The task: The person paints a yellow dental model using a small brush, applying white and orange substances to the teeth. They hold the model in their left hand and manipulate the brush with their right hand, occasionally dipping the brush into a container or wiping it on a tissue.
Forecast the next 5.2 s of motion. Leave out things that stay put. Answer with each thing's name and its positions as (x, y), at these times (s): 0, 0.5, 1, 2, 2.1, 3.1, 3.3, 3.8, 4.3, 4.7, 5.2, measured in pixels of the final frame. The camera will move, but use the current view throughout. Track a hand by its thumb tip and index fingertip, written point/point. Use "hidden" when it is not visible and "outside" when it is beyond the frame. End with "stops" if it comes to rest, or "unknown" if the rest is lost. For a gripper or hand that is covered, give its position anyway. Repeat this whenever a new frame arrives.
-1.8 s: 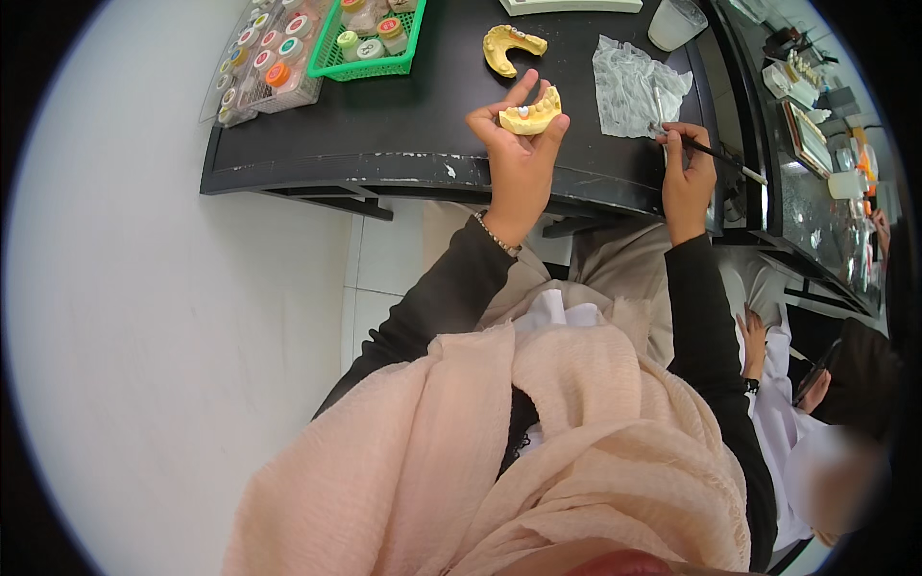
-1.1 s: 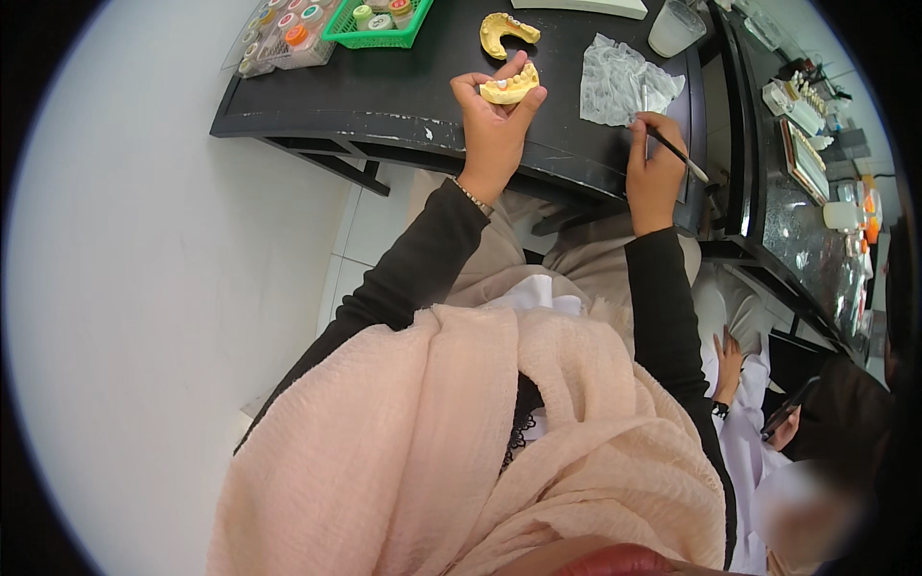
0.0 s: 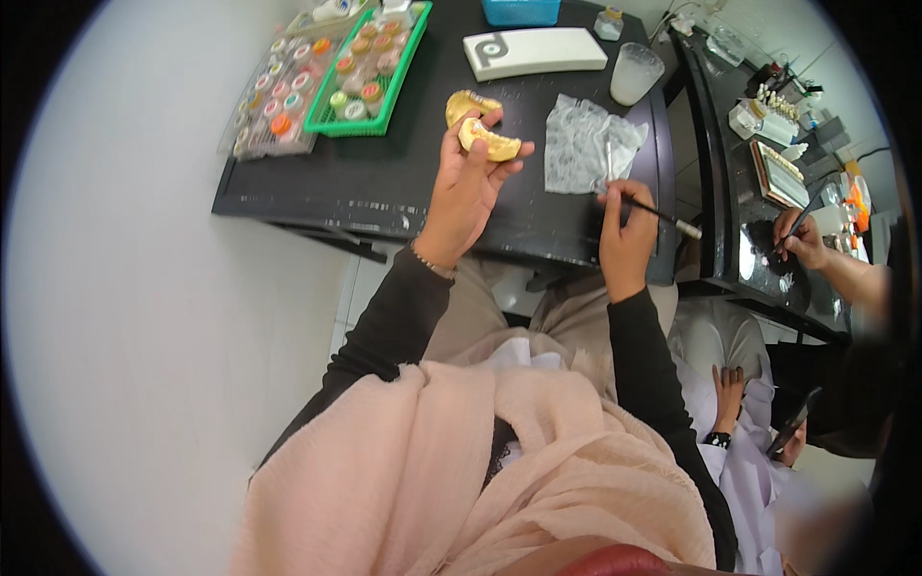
yellow dental model with one white crown: (488, 141) (541, 98) (538, 122) (535, 120) (535, 119) (534, 127) (531, 122) (523, 104) stops
thin black paintbrush: (650, 210) (642, 230) (633, 191) (603, 116) stops
silver metal scalpel: (608, 164) (608, 164) (608, 164) (608, 164) (605, 165) (620, 79) (607, 85) (589, 96) (549, 83) stops
left hand: (480, 135)/(488, 113) (523, 69)/(569, 83) (518, 83)/(573, 115) (519, 82)/(568, 109) (518, 83)/(568, 110) (492, 80)/(563, 116) (502, 68)/(564, 112) (525, 98)/(548, 88) stops
right hand: (616, 193)/(614, 194) (610, 205)/(609, 202) (618, 189)/(633, 164) (612, 205)/(617, 189) (613, 207)/(616, 190) (643, 86)/(626, 78) (629, 89)/(616, 84) (608, 102)/(607, 98) (571, 120)/(573, 101) (565, 124)/(573, 106) (565, 125)/(574, 107)

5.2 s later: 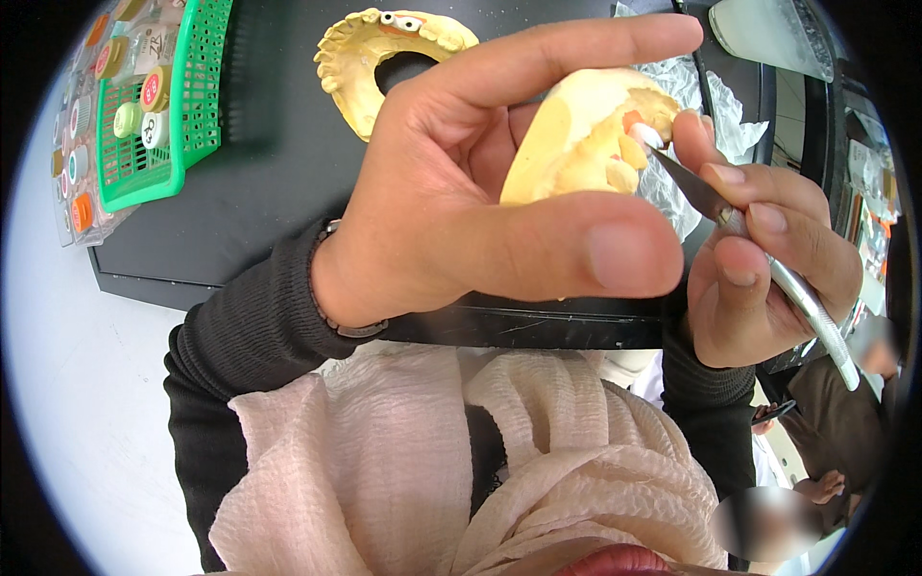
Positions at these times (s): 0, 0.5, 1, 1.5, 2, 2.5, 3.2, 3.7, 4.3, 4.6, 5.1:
yellow dental model with one white crown: (585, 140) (589, 145) (589, 147) (598, 148) (576, 135) (601, 163) (590, 161) (584, 157) (579, 153) (575, 152) (559, 135)
silver metal scalpel: (769, 262) (773, 257) (771, 258) (800, 220) (843, 239) (788, 247) (756, 274) (762, 260) (753, 262) (753, 261) (853, 224)
left hand: (628, 158)/(656, 43) (630, 150)/(660, 45) (622, 135)/(659, 43) (599, 100)/(653, 40) (578, 53)/(651, 42) outside/(683, 62) outside/(658, 67) outside/(638, 50) outside/(611, 40) outside/(605, 46) outside/(623, 78)
right hand: (705, 296)/(750, 213) (716, 295)/(753, 211) (730, 277)/(761, 210) (816, 254)/(807, 196) (874, 288)/(851, 187) (755, 235)/(780, 192) (694, 252)/(738, 220) (713, 253)/(752, 220) (701, 246)/(734, 217) (702, 252)/(738, 213) (860, 222)/(832, 157)

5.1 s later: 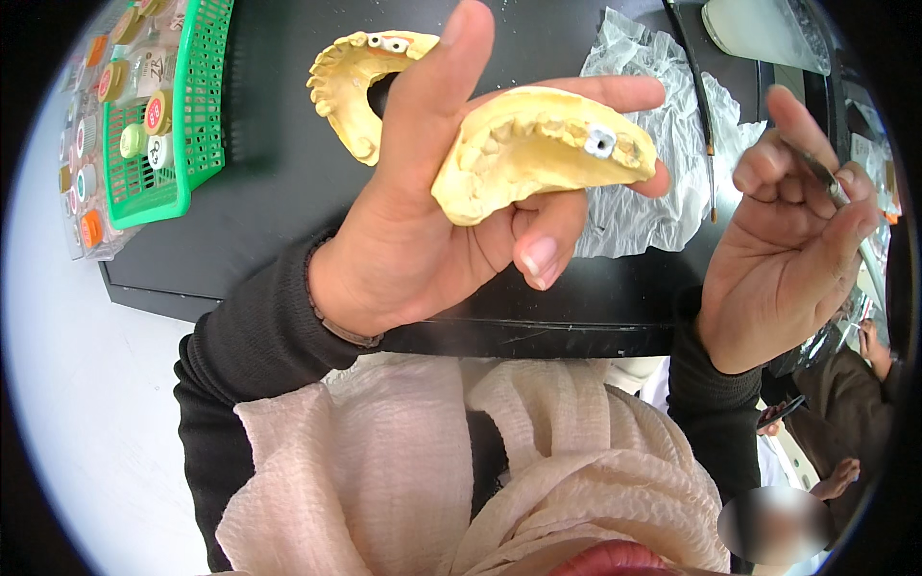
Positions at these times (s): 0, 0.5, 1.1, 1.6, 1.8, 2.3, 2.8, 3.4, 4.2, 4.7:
yellow dental model with one white crown: (540, 147) (539, 149) (527, 148) (531, 149) (531, 147) (535, 151) (540, 150) (526, 132) (553, 143) (555, 145)
silver metal scalpel: (853, 223) (801, 212) (716, 280) (716, 278) (728, 274) (722, 275) (837, 214) (799, 180) (721, 284) (701, 291)
left hand: outside/(609, 82) outside/(613, 92) (363, 1)/(605, 91) outside/(602, 92) outside/(612, 84) outside/(603, 80) outside/(609, 95) (388, 6)/(609, 117) outside/(605, 158) (511, 5)/(599, 109)
right hand: (860, 221)/(828, 153) (771, 198)/(784, 152) (645, 264)/(661, 215) (639, 264)/(673, 215) (653, 258)/(689, 211) (648, 259)/(676, 211) (838, 210)/(816, 173) (778, 161)/(769, 122) (657, 251)/(683, 213) (654, 242)/(637, 233)

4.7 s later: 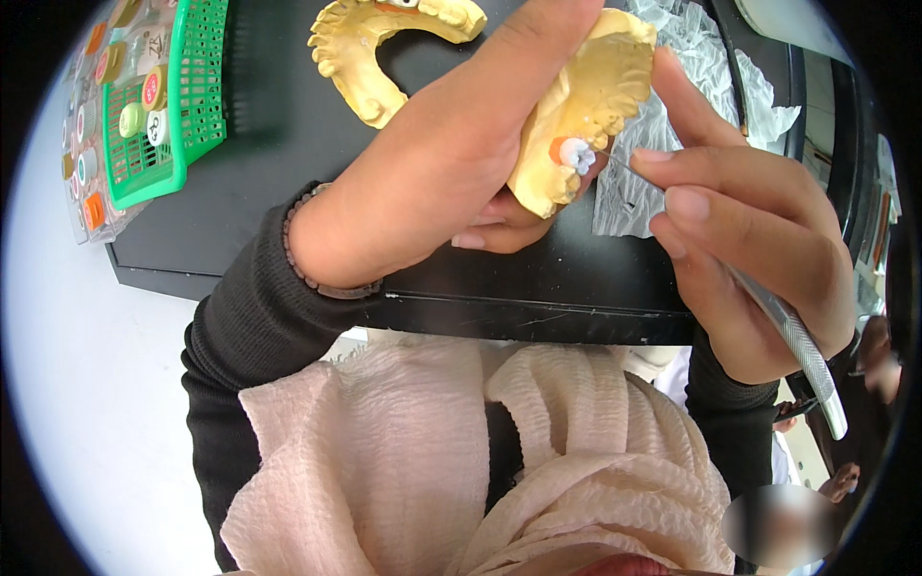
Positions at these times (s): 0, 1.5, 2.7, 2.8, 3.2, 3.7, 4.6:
yellow dental model with one white crown: (583, 109) (575, 115) (602, 131) (600, 131) (598, 129) (606, 129) (580, 104)
silver metal scalpel: (742, 281) (874, 222) (734, 305) (733, 304) (737, 306) (736, 309) (854, 264)
left hand: outside/(633, 72) outside/(588, 50) outside/(621, 97) outside/(620, 99) outside/(622, 108) outside/(632, 113) outside/(672, 141)
right hand: (691, 223)/(678, 209) (863, 199)/(839, 130) (686, 254)/(685, 245) (689, 251)/(686, 243) (689, 246)/(690, 240) (691, 248)/(688, 238) (832, 227)/(834, 164)

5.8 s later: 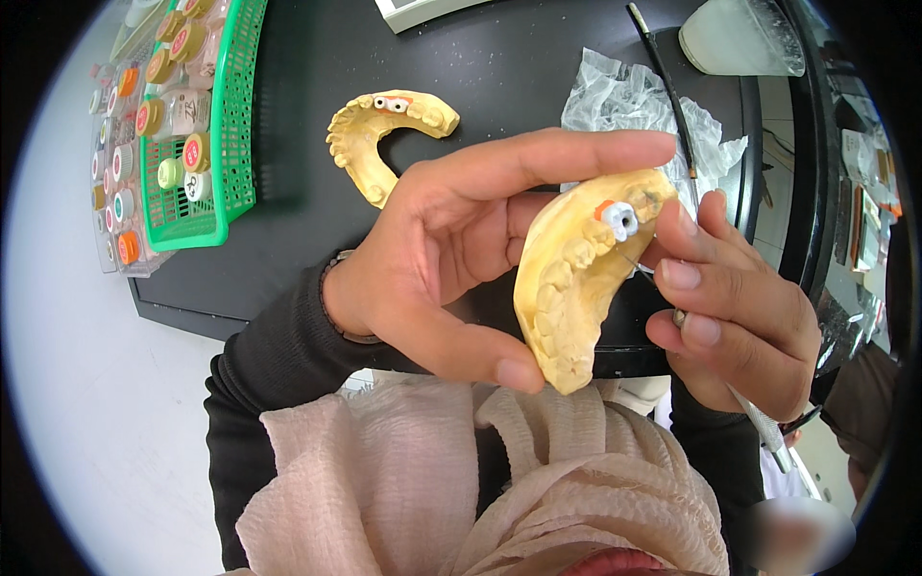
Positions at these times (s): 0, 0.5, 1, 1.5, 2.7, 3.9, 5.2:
yellow dental model with one white crown: (579, 271) (580, 267) (576, 258) (573, 251) (575, 273) (588, 245) (588, 252)
silver metal scalpel: (710, 359) (702, 361) (693, 358) (703, 343) (750, 335) (740, 323) (723, 334)
left hand: (552, 367)/(642, 137) (533, 379)/(628, 123) unknown
right hand: (651, 315)/(695, 321) (659, 318)/(693, 320) (657, 320)/(687, 318) (657, 295)/(686, 279) (669, 323)/(730, 287) (668, 285)/(707, 280) (675, 289)/(696, 294)

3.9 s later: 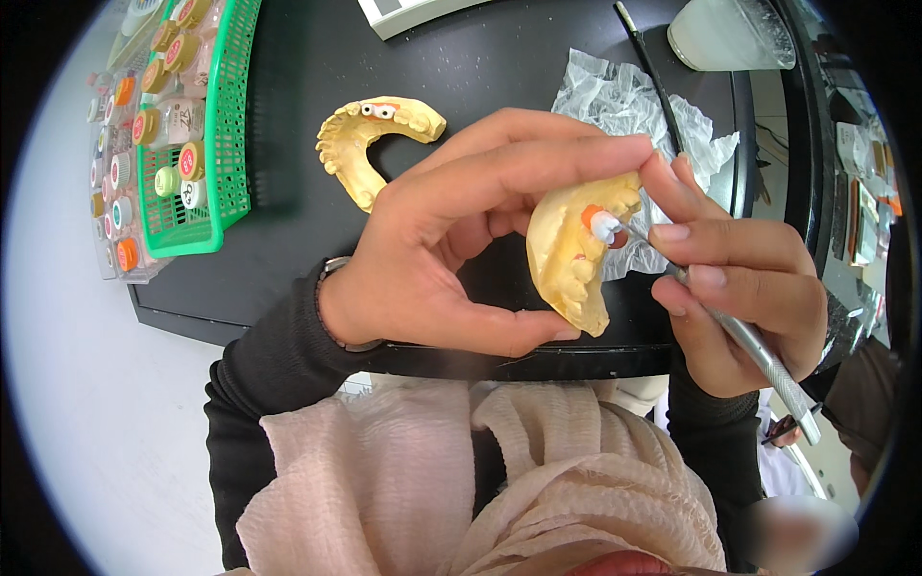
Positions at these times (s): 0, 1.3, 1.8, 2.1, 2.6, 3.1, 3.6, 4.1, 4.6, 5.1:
yellow dental model with one white crown: (576, 248) (576, 255) (571, 245) (569, 243) (573, 231) (587, 269) (579, 262) (586, 258) stops
silver metal scalpel: (732, 325) (715, 336) (708, 331) (704, 332) (805, 270) (818, 268) (734, 346) (717, 336) (714, 329) (718, 326)
left hand: (550, 344)/(617, 149) (550, 321)/(628, 165) (547, 287)/(621, 166) (544, 284)/(620, 166) (563, 327)/(604, 123) (561, 394)/(618, 134) (546, 325)/(630, 177) (547, 299)/(630, 182) (553, 288)/(632, 158) (553, 290)/(633, 161)
right hand: (658, 287)/(696, 282) (667, 291)/(686, 297) (666, 286)/(671, 290) (664, 278)/(670, 282) (778, 249)/(797, 216) (790, 236)/(798, 194) (667, 291)/(694, 280) (671, 294)/(693, 302) (672, 292)/(679, 299) (679, 287)/(686, 291)

